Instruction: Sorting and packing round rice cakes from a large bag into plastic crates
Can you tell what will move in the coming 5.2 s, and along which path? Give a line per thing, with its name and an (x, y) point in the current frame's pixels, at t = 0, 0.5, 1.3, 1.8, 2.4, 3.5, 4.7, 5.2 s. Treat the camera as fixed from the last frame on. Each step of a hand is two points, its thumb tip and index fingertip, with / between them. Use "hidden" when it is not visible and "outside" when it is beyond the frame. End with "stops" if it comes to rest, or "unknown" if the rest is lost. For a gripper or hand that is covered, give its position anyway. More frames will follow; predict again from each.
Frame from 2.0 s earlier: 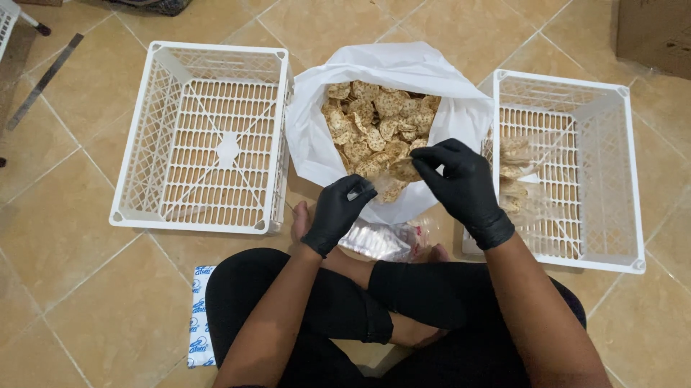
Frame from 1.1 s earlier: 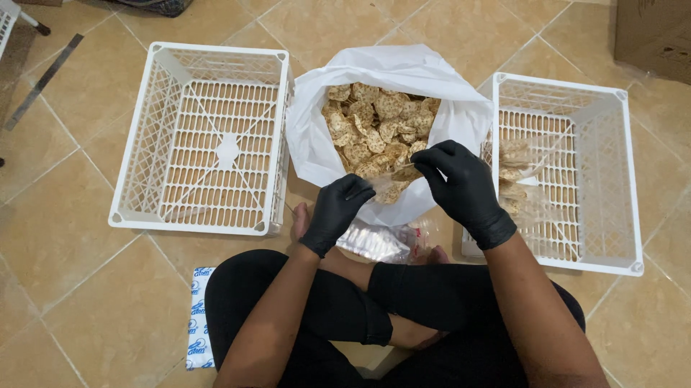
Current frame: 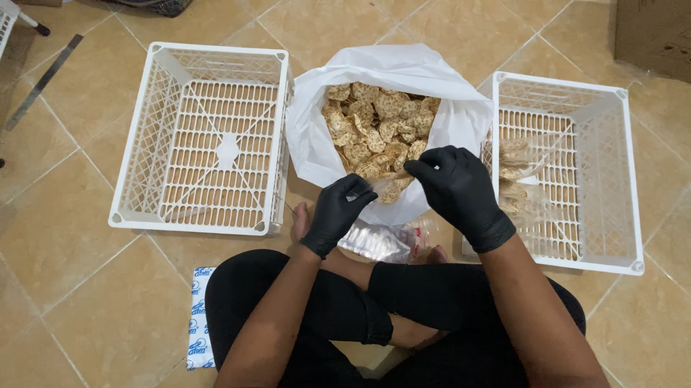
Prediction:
small clear plastic bag: (387, 186) (384, 195) (375, 201) (355, 181) (374, 183) (377, 201) (345, 159) (343, 155)
round rice cake: (393, 188) (394, 191) (364, 230) (349, 206) (354, 211) (362, 228) (342, 194) (341, 189)
round rice cake: hidden hidden hidden hidden (426, 129) (387, 194) (341, 171) (339, 166)
left hand: (377, 197)/(368, 193) (381, 196)/(383, 194) (366, 178)/(397, 177) (341, 163)/(358, 155) (358, 173)/(371, 168) (368, 180)/(386, 175) (321, 152)/(340, 142) (319, 148)/(337, 139)
right hand: (417, 163)/(413, 169) (399, 180)/(401, 174) (395, 179)/(397, 173) (397, 169)/(401, 164) (443, 136)/(450, 127) (403, 184)/(411, 181) (386, 184)/(388, 172) (386, 164)/(387, 152)

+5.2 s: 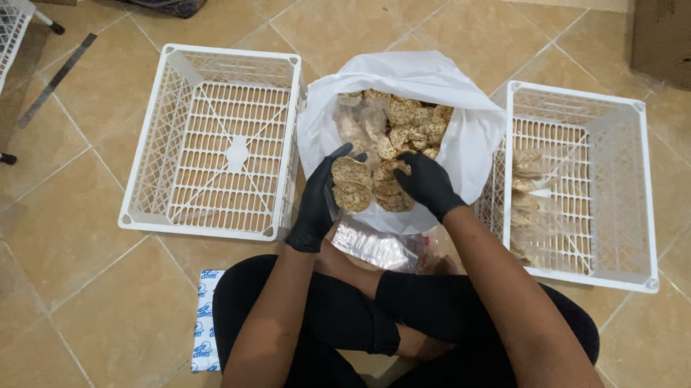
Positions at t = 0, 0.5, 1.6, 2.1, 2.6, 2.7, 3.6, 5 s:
small clear plastic bag: (355, 162) (364, 157) (380, 177) (390, 193) (393, 196) (393, 196) (391, 214) (382, 176)
round rice cake: (352, 196) (358, 195) (363, 210) (372, 220) (369, 223) (369, 223) (369, 234) (361, 209)
round rice cake: (351, 172) (359, 173) (372, 191) (383, 202) (384, 206) (384, 207) (382, 221) hidden
round rice cake: hidden hidden (423, 154) (464, 143) (441, 164) (433, 171) (405, 206) (385, 180)
left hand: (331, 155)/(349, 145) (337, 159)/(357, 149) (360, 166)/(374, 160) (376, 179)/(393, 172) (380, 185)/(395, 179) (380, 184)/(396, 179) (316, 188)/(371, 191) (360, 159)/(365, 175)
right hand: (396, 171)/(398, 158) (394, 130)/(401, 95) (441, 153)/(446, 146) (484, 135)/(490, 125) (453, 154)/(455, 142) (448, 161)/(449, 148) (413, 198)/(416, 192) (380, 114)/(379, 103)

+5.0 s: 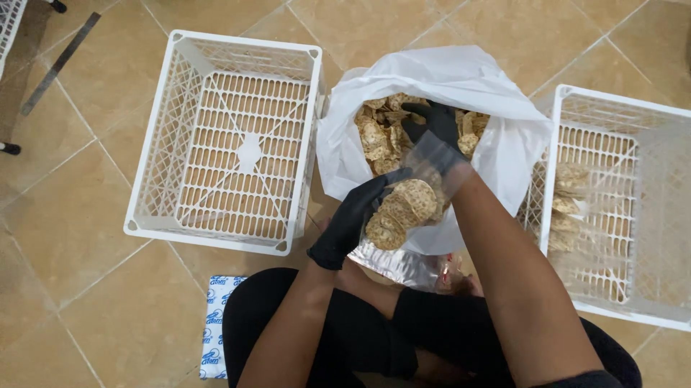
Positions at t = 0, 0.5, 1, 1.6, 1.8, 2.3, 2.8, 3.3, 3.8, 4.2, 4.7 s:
small clear plastic bag: (410, 196) (414, 201) (413, 229) (426, 234) (427, 234) (424, 234) (420, 242) (415, 252) (411, 218) (388, 196) (390, 197)
round rice cake: (384, 231) (385, 234) (387, 256) (391, 259) (392, 261) (390, 260) (386, 264) (386, 275) (385, 252) (367, 231) (370, 232)
round rice cake: (413, 200) (416, 203) (423, 230) (428, 237) (428, 239) (426, 239) hidden hidden hidden hidden hidden
round rice cake: hidden (426, 127) (517, 186) (475, 213) (469, 216) (468, 214) (446, 237) (435, 244) (424, 209) (396, 184) (402, 186)
left hand: (387, 176)/(390, 193) (389, 167)/(396, 186) (404, 200)/(422, 189) (410, 205)/(425, 198) (413, 203)/(424, 196) (410, 201)/(420, 194) (407, 199)/(415, 192) (403, 200)/(412, 191) (404, 186)/(412, 186) (366, 166)/(377, 159) (374, 165)/(386, 158)
right hand: (406, 115)/(404, 102) (430, 136)/(436, 132) (532, 174)/(539, 160) (481, 198)/(491, 184) (477, 204)/(482, 192) (479, 201)/(486, 196) (467, 223)/(463, 212) (452, 227)/(451, 210) (472, 166)/(467, 166) (427, 166)/(433, 143) (420, 191)/(430, 181)

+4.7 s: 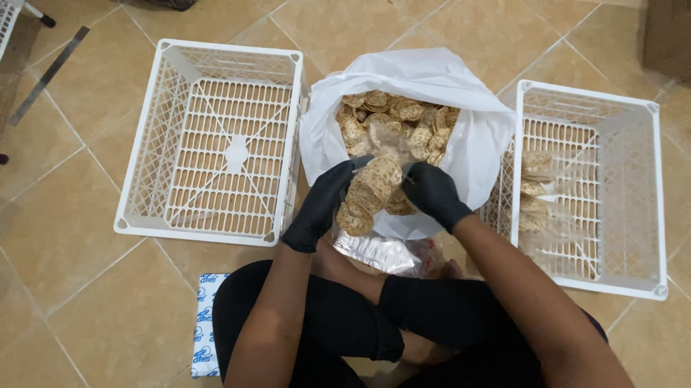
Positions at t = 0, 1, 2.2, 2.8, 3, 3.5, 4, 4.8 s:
small clear plastic bag: (371, 185) (395, 218) (395, 223) (382, 204) (371, 191) (355, 175) (372, 186) (394, 214)
round rice cake: (354, 219) (366, 243) (368, 250) (364, 236) (357, 227) (347, 213) (356, 222) (365, 243)
round rice cake: (381, 175) (406, 215) hidden hidden hidden hidden hidden hidden
round rice cake: hidden (434, 189) (414, 205) (396, 184) (384, 169) (362, 148) (385, 166) (413, 203)
left hand: (354, 155)/(366, 150) (379, 185)/(392, 181) (379, 183)/(390, 177) (365, 177)/(379, 167) (357, 168)/(372, 160) (331, 150)/(341, 139) (350, 151)/(360, 146) (375, 176)/(387, 170)
right hand: (402, 184)/(411, 174) (449, 183)/(449, 178) (435, 185)/(430, 185) (449, 180)/(438, 174) (452, 166)/(447, 155) (396, 194)/(399, 178) (405, 177)/(409, 171) (443, 183)/(448, 176)

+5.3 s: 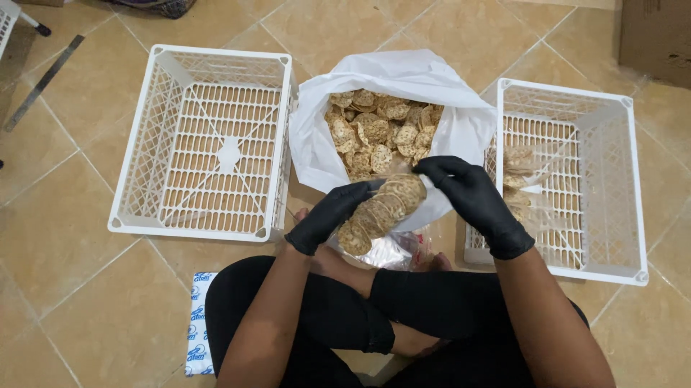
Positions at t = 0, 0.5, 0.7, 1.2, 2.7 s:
small clear plastic bag: (381, 210) (383, 200) (385, 198) (391, 201) (515, 141)
round rice cake: (354, 238) (360, 228) (368, 224) hidden hidden
left hand: (369, 180)/(381, 175) (371, 184)/(385, 173) (373, 186)/(386, 174) (380, 189)/(393, 185) (508, 133)/(523, 113)
right hand: (425, 168)/(419, 164) (417, 185)/(415, 177) (415, 190)/(413, 186) (411, 203)/(417, 159) (531, 130)/(527, 124)

